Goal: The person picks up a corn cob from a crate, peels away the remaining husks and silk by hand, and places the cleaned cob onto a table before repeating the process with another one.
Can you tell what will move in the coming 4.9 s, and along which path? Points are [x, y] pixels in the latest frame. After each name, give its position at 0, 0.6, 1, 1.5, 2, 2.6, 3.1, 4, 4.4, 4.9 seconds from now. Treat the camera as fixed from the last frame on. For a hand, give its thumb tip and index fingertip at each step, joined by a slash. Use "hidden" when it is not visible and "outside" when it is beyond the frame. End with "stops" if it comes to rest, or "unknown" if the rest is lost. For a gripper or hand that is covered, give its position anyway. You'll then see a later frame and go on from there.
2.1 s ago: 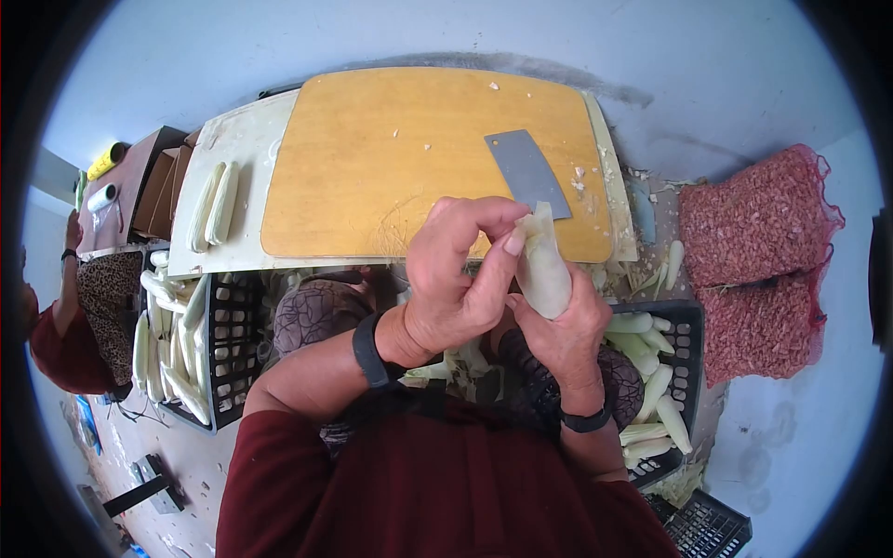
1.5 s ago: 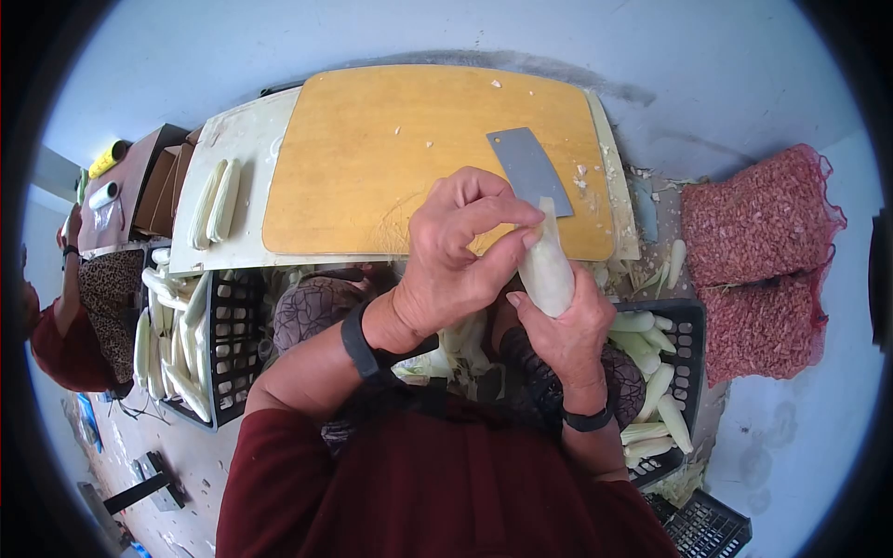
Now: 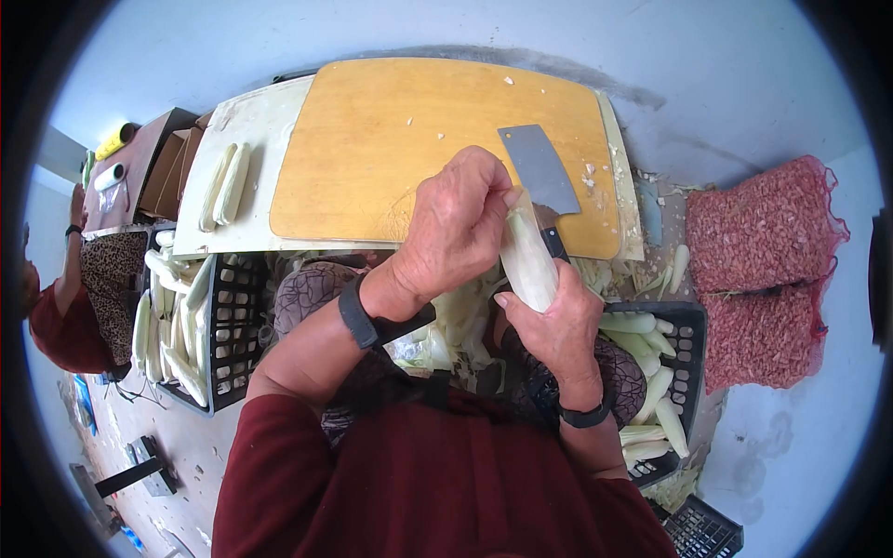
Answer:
left hand: [498, 194]/[497, 187] [496, 177]/[489, 179] [497, 164]/[488, 175] [516, 179]/[535, 193] [519, 195]/[532, 195] [482, 143]/[495, 157] [423, 109]/[437, 124] [443, 176]/[437, 179] [473, 212]/[492, 203] [487, 224]/[494, 218]

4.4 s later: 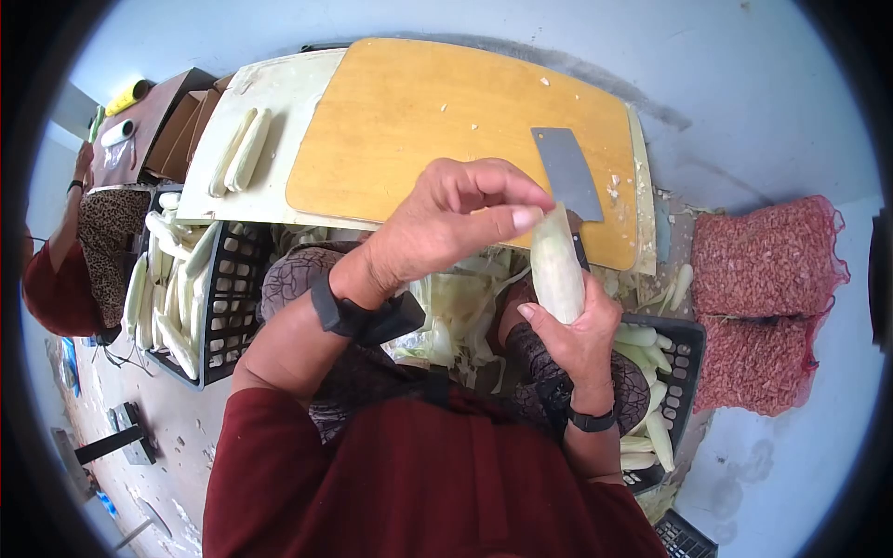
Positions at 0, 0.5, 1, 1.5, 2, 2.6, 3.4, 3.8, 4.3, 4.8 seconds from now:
left hand: [526, 210]/[544, 203] [534, 223]/[542, 218] [505, 163]/[507, 199] [537, 240]/[547, 219] [539, 230]/[541, 208] [534, 244]/[539, 234] [541, 239]/[540, 213] [538, 238]/[531, 224] [533, 226]/[525, 223] [537, 237]/[546, 208]

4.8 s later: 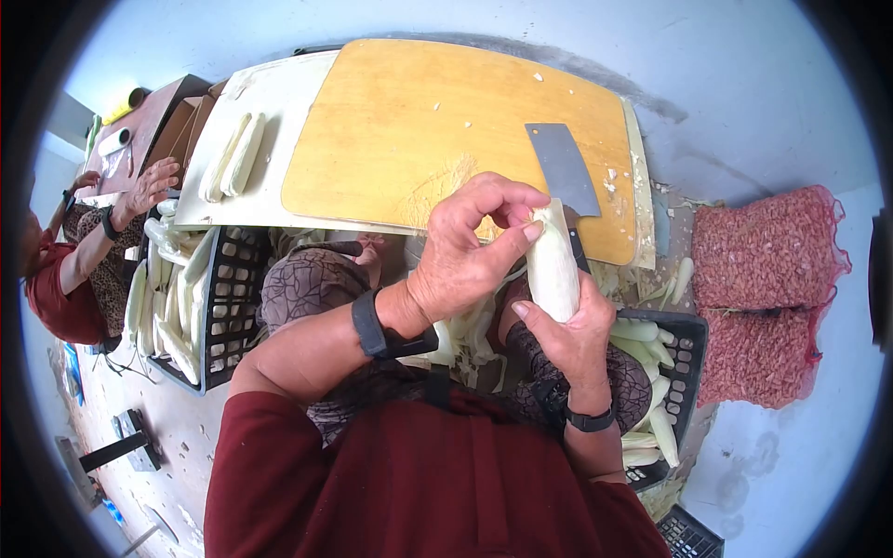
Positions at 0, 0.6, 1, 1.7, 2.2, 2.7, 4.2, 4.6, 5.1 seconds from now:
left hand: [531, 233]/[539, 203] [523, 221]/[524, 212] [519, 204]/[513, 204] [514, 193]/[506, 195] [482, 139]/[479, 150] [462, 124]/[457, 128] [509, 160]/[508, 184] [463, 115]/[463, 175] [538, 217]/[505, 245]

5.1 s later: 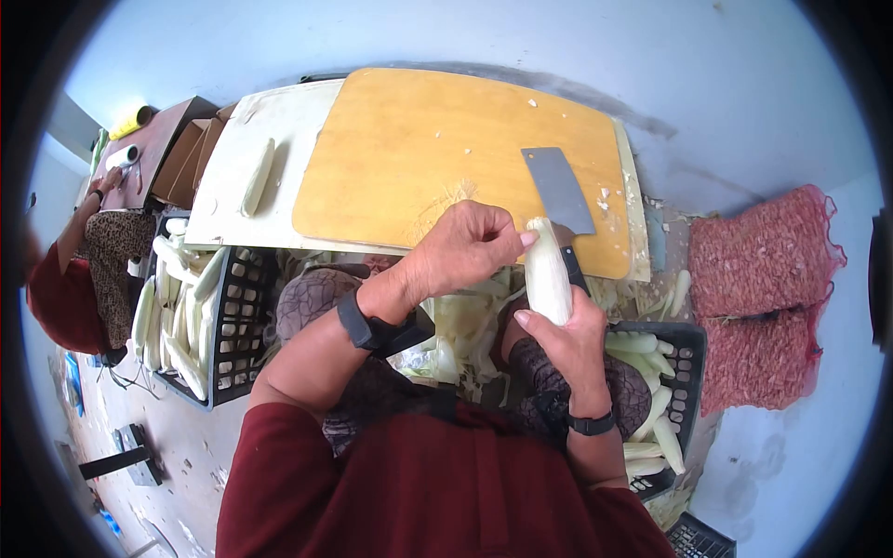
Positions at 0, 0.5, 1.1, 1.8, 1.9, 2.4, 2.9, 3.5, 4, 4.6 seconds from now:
pale corn cob in thin husk: [547, 273] [536, 274] [537, 277] [545, 275] [548, 273] [555, 286] [544, 291] [541, 292] [543, 289] [535, 288]
left hand: [534, 235]/[505, 262] [555, 302]/[551, 295] [558, 284]/[552, 271] [561, 281]/[554, 260] [560, 277]/[557, 255] [541, 231]/[551, 212] [531, 221]/[534, 214] [474, 160]/[487, 176] [496, 177]/[508, 199] [519, 206]/[521, 220]
right hand: [522, 314]/[548, 290] [521, 312]/[538, 296] [520, 303]/[533, 294] [523, 303]/[541, 290] [529, 305]/[545, 287] [549, 319]/[538, 293] [533, 326]/[535, 299] [526, 329]/[535, 297] stops

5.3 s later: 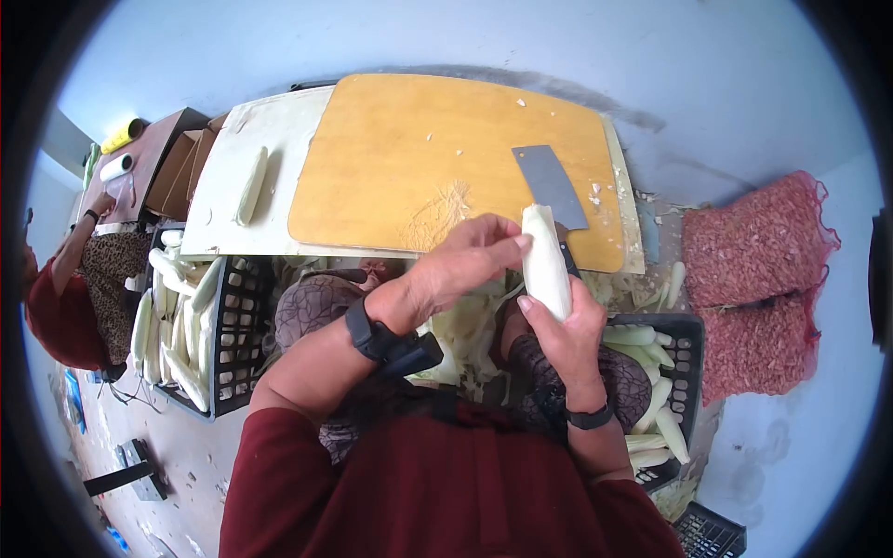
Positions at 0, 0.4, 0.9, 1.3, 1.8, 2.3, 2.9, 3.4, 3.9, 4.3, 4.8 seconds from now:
pale corn cob in thin husk: [544, 265] [516, 256] [478, 283] [495, 313] [478, 318] [475, 296] [475, 304] [495, 315] [507, 316] [508, 322] [508, 329]
left hand: [529, 239]/[526, 239] [523, 249]/[531, 257] [496, 257]/[509, 272] [519, 296]/[531, 304] [503, 313]/[510, 307] [497, 272]/[502, 284] [482, 268]/[515, 300] [518, 328]/[527, 315] [532, 329]/[532, 317] [533, 341]/[536, 324] [532, 346]/[538, 332]
right hand: [523, 302]/[549, 279] [500, 301]/[530, 276] [526, 276]/[541, 257] [564, 276]/[564, 256] [585, 276]/[574, 285] [616, 287]/[600, 289] [542, 285]/[551, 252] [561, 296]/[567, 265] [574, 285]/[577, 270] [565, 290]/[566, 280] [594, 287]/[588, 290]

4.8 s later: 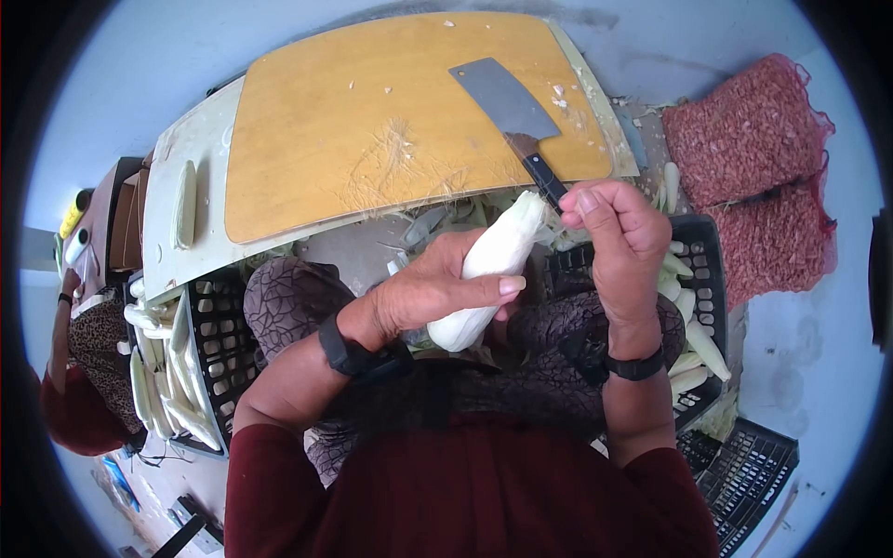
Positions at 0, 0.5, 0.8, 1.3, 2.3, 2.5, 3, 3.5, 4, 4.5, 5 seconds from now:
pale corn cob in thin husk: [487, 273] [485, 273] [480, 274] [484, 277] [489, 294] [490, 295] [489, 295] [485, 293] [485, 296] [487, 301] hidden
left hand: [523, 289]/[528, 268] [519, 281]/[521, 273] [509, 272]/[520, 271] [511, 276]/[525, 276] [522, 304]/[526, 296] [520, 306]/[525, 298] [520, 311]/[528, 296] [507, 301]/[527, 293] [509, 296]/[523, 302] [508, 305]/[524, 312] unknown
right hand: [585, 194]/[578, 200] [564, 217]/[563, 182] [555, 221]/[551, 186] [560, 220]/[554, 207] [555, 219]/[550, 214] [561, 216]/[555, 217] [602, 195]/[595, 188] [562, 226]/[554, 212] [563, 222]/[561, 222] [588, 209]/[582, 206] [563, 231]/[560, 223]

